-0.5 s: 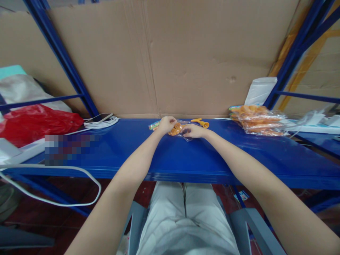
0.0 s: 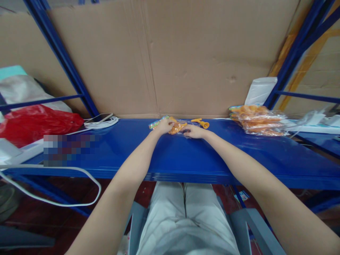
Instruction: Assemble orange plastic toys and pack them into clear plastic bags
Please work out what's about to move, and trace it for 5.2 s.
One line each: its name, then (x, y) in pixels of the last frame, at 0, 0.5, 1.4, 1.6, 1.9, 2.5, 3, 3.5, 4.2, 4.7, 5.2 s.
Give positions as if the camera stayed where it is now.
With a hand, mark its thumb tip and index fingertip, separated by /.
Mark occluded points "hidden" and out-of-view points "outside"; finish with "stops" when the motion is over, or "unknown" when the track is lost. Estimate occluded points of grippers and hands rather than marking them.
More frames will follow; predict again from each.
clear plastic bag of orange toys: (174, 127) (175, 127) (172, 126) (170, 126) (170, 126) (170, 125) (168, 125) (166, 125) (173, 126) (178, 127) (177, 128)
orange plastic toy horn: (201, 123) (201, 122) (207, 129) (206, 128) (205, 129) (203, 128) (205, 130) (205, 129) (192, 127) stops
left hand: (172, 124)/(175, 126) (174, 124)/(176, 126) (171, 123)/(171, 127) (169, 123)/(170, 126) (169, 122)/(169, 127) (169, 123)/(169, 125) (167, 123)/(167, 125) (166, 122)/(166, 122) (173, 124)/(177, 124) (180, 124)/(183, 124) (182, 124)/(185, 123)
right hand: (185, 134)/(178, 133) (201, 121)/(199, 121) (206, 129)/(204, 130) (204, 129)/(202, 130) (203, 130)/(203, 131) (197, 129)/(200, 131) (203, 122)/(205, 124) (208, 132)/(208, 133) (197, 128)/(196, 128) (195, 130)/(195, 131) (193, 130)/(192, 131)

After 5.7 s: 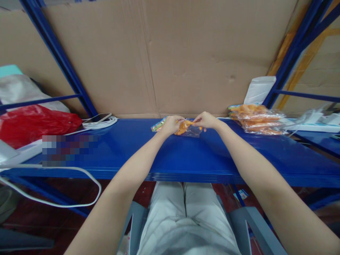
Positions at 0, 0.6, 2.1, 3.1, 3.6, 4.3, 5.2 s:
orange plastic toy horn: (195, 125) (187, 128) hidden hidden hidden hidden hidden
left hand: (182, 120)/(186, 121) (182, 121)/(187, 121) (181, 120)/(184, 120) (169, 121)/(170, 122) (179, 123)/(181, 120) (179, 124)/(181, 126) (178, 121)/(180, 123)
right hand: (192, 126)/(191, 126) (182, 129)/(179, 127) (184, 131)/(183, 130) (185, 132)/(186, 126) (183, 130)/(188, 132) (185, 129)/(186, 130) (197, 123)/(196, 125)

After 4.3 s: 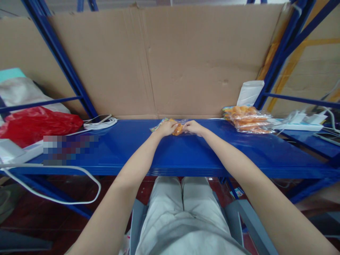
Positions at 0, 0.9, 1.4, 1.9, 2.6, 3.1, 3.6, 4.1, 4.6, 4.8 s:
clear plastic bag of orange toys: (175, 128) (177, 132) (180, 135) (180, 135) (184, 134) (185, 134) (185, 135) (188, 138) (188, 137) (187, 135)
left hand: (177, 124)/(179, 126) (175, 121)/(177, 124) (179, 121)/(183, 123) (174, 128)/(172, 123) (177, 128)/(176, 128) (173, 130)/(173, 129) (174, 123)/(174, 123) (174, 124)/(175, 125) (174, 123)/(175, 124) (172, 122)/(173, 122)
right hand: (182, 129)/(183, 130) (193, 123)/(192, 125) (196, 122)/(195, 123) (193, 122)/(196, 126) (195, 124)/(197, 124) (195, 122)/(197, 123) (195, 122)/(194, 122) (195, 123)/(194, 123) (194, 120)/(195, 121) (195, 121)/(196, 120)

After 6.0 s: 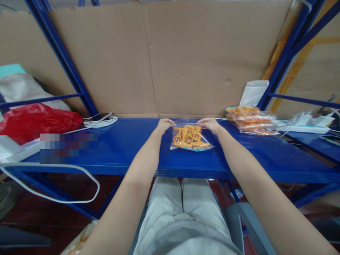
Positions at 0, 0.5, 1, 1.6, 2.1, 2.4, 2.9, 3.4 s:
right hand: (198, 124)/(197, 123) (199, 121)/(200, 119) (198, 123)/(199, 121) (199, 125)/(200, 124) (204, 125)/(197, 126) (200, 123)/(198, 127) (195, 122)/(199, 123) (195, 127)/(186, 129)

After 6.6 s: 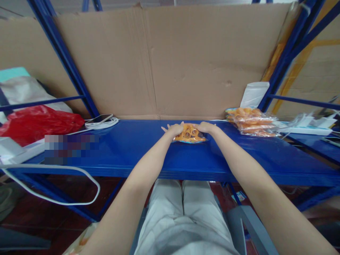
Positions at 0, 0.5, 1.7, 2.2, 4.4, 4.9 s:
left hand: (183, 121)/(177, 122) (188, 125)/(191, 125) (187, 124)/(182, 126) (186, 123)/(183, 125) (166, 114)/(169, 119) (170, 116)/(170, 120)
right hand: (192, 124)/(199, 124) (190, 126)/(189, 129) (191, 127)/(194, 130) (193, 126)/(196, 127) unknown

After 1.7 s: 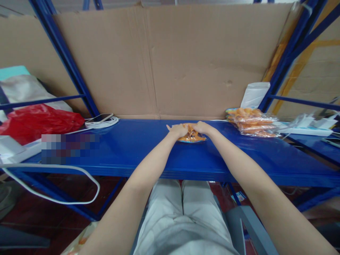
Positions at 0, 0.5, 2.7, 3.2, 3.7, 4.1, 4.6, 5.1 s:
clear plastic bag of orange toys: (191, 134) (190, 134) hidden hidden (253, 110) stops
left hand: (187, 124)/(183, 126) (187, 123)/(184, 125) (167, 114)/(169, 118) (170, 115)/(171, 120) (171, 116)/(172, 121) (172, 117)/(173, 122) (173, 118)/(174, 123) (173, 124)/(175, 125)

